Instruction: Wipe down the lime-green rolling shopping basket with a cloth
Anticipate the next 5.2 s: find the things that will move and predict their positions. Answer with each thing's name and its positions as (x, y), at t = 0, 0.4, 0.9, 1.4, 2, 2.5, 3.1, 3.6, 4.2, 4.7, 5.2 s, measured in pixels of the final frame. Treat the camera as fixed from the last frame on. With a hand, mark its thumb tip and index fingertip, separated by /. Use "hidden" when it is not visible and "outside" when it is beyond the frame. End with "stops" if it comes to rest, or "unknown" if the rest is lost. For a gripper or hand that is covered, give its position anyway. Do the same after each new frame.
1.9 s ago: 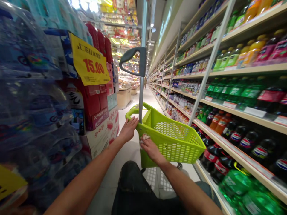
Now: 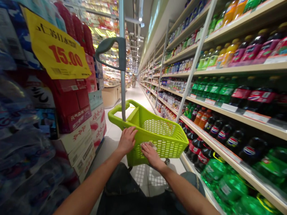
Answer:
lime-green rolling shopping basket: (148, 134) (148, 134) (147, 129) (149, 126) (151, 125) (151, 125) (151, 125) (155, 124) stops
crumpled white cloth: (147, 145) (157, 147) (158, 140) (168, 137) (177, 141) (176, 142) (174, 140) (186, 139) (180, 132) (160, 138) (151, 138)
left hand: (133, 139)/(138, 131) (141, 137)/(146, 128) (143, 134)/(147, 126) (147, 132)/(150, 125) (152, 133)/(154, 125) (171, 143)/(173, 143) (167, 141)/(168, 141) (153, 133)/(155, 124) (153, 133)/(155, 124) (146, 133)/(149, 125) (135, 142)/(140, 134)
right hand: (144, 150)/(139, 148) (155, 151)/(150, 147) (160, 147)/(154, 142) (170, 146)/(165, 140) (181, 147)/(177, 141) (181, 143)/(178, 137) (180, 143)/(176, 136) (187, 143)/(185, 136) (181, 138)/(179, 132) (161, 141)/(157, 138) (153, 140)/(149, 136)

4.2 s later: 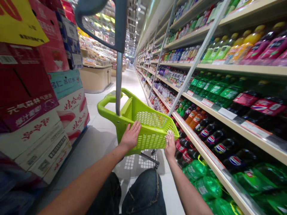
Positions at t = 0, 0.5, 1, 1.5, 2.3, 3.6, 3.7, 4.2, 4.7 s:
lime-green rolling shopping basket: (140, 125) (140, 127) (141, 128) (141, 128) (142, 131) (144, 130) (145, 130) (143, 129) (143, 129)
crumpled white cloth: (169, 136) (146, 141) (135, 141) (122, 127) (122, 118) (116, 103) (119, 105) (118, 105) (120, 88)
left hand: (137, 137)/(142, 125) (128, 136)/(134, 127) (113, 147)/(121, 136) (104, 144)/(112, 131) (107, 125)/(112, 111) (112, 124)/(117, 110) (112, 124)/(118, 110) (112, 122)/(118, 110) (114, 121)/(118, 109)
right hand: (169, 143)/(168, 135) (146, 145)/(142, 140) (137, 144)/(132, 139) (124, 135)/(119, 129) (125, 125)/(119, 119) (119, 110)/(111, 107) (121, 113)/(112, 110) (125, 111)/(116, 108) (128, 97)/(118, 93)

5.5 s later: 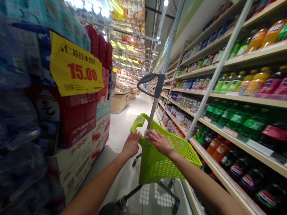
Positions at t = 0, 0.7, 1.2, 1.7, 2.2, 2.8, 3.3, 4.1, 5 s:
lime-green rolling shopping basket: (163, 155) (166, 152) (167, 152) (166, 151) (166, 150) (166, 150) (166, 151) (149, 144) (141, 144)
crumpled white cloth: (147, 134) (149, 143) (146, 156) (153, 146) (159, 150) (155, 148) (162, 150) (158, 146) (155, 139)
left hand: (136, 145)/(142, 135) (138, 146)/(143, 135) (137, 146)/(144, 135) (138, 146)/(143, 135) (143, 149)/(145, 137) (142, 149)/(145, 138) (144, 141)/(142, 137) (148, 145)/(144, 141) (151, 144)/(151, 136)
right hand: (154, 141)/(147, 139) (153, 146)/(151, 138) (149, 162)/(144, 157) (154, 154)/(151, 145) (163, 156)/(161, 145) (157, 155)/(154, 146) (164, 152)/(161, 144) (159, 150)/(158, 143) (158, 147)/(154, 139)

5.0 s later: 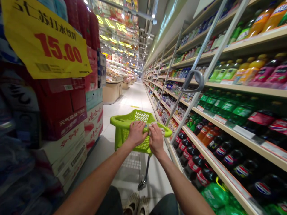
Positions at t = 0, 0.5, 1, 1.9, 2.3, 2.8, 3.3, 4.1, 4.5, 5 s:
lime-green rolling shopping basket: (137, 133) (138, 131) (139, 130) (142, 132) (142, 133) (141, 134) (143, 132) (144, 131) (144, 131) (141, 132)
crumpled white cloth: (152, 128) (156, 127) (157, 128) (129, 125) (128, 125) (127, 123) (143, 125) (163, 132) (159, 130) (146, 124)
left hand: (147, 132)/(147, 125) (147, 134)/(150, 126) (160, 130)/(159, 126) (127, 124)/(131, 121) (124, 124)/(128, 120) (127, 123)/(130, 119) (144, 125)/(145, 121) (161, 134)/(162, 131) (156, 133)/(157, 130) (145, 128)/(146, 125)

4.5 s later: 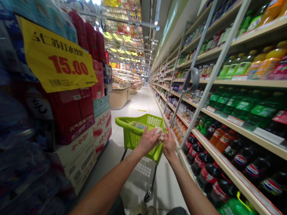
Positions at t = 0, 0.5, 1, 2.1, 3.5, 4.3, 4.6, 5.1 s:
lime-green rolling shopping basket: (144, 135) (142, 136) (143, 135) (143, 136) (147, 138) (151, 154) (153, 164) (151, 162)
crumpled white cloth: (160, 134) (147, 128) (137, 125) (154, 130) (168, 133) (149, 136) (146, 141) (140, 142)
left hand: (156, 137)/(158, 134) (145, 131)/(147, 128) (140, 130)/(142, 126) (151, 134)/(153, 130) (164, 138)/(165, 135) (149, 140)/(151, 135) (148, 143)/(150, 139) (145, 145)/(147, 142)
right hand: (166, 136)/(167, 126) (162, 136)/(163, 127) (160, 139)/(161, 129) (159, 141)/(160, 131) (170, 137)/(170, 129) (182, 143)/(179, 138) (190, 149)/(186, 145) (186, 149)/(183, 143)

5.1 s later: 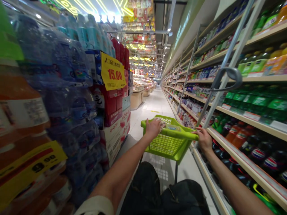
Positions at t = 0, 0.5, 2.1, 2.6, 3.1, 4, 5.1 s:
lime-green rolling shopping basket: (168, 139) (165, 139) (170, 131) (174, 120) (173, 138) (171, 141) (167, 141)
crumpled white cloth: (160, 124) (158, 124) (166, 123) (170, 124) (170, 130) (197, 135) (196, 136)
left hand: (164, 126)/(166, 124) (160, 124)/(161, 123) (163, 124)/(165, 122) (168, 125)/(170, 124) (169, 130)/(171, 127) (166, 131)/(166, 132) (159, 128)/(159, 130)
right hand: (196, 131)/(194, 128) (188, 133)/(186, 130) unknown

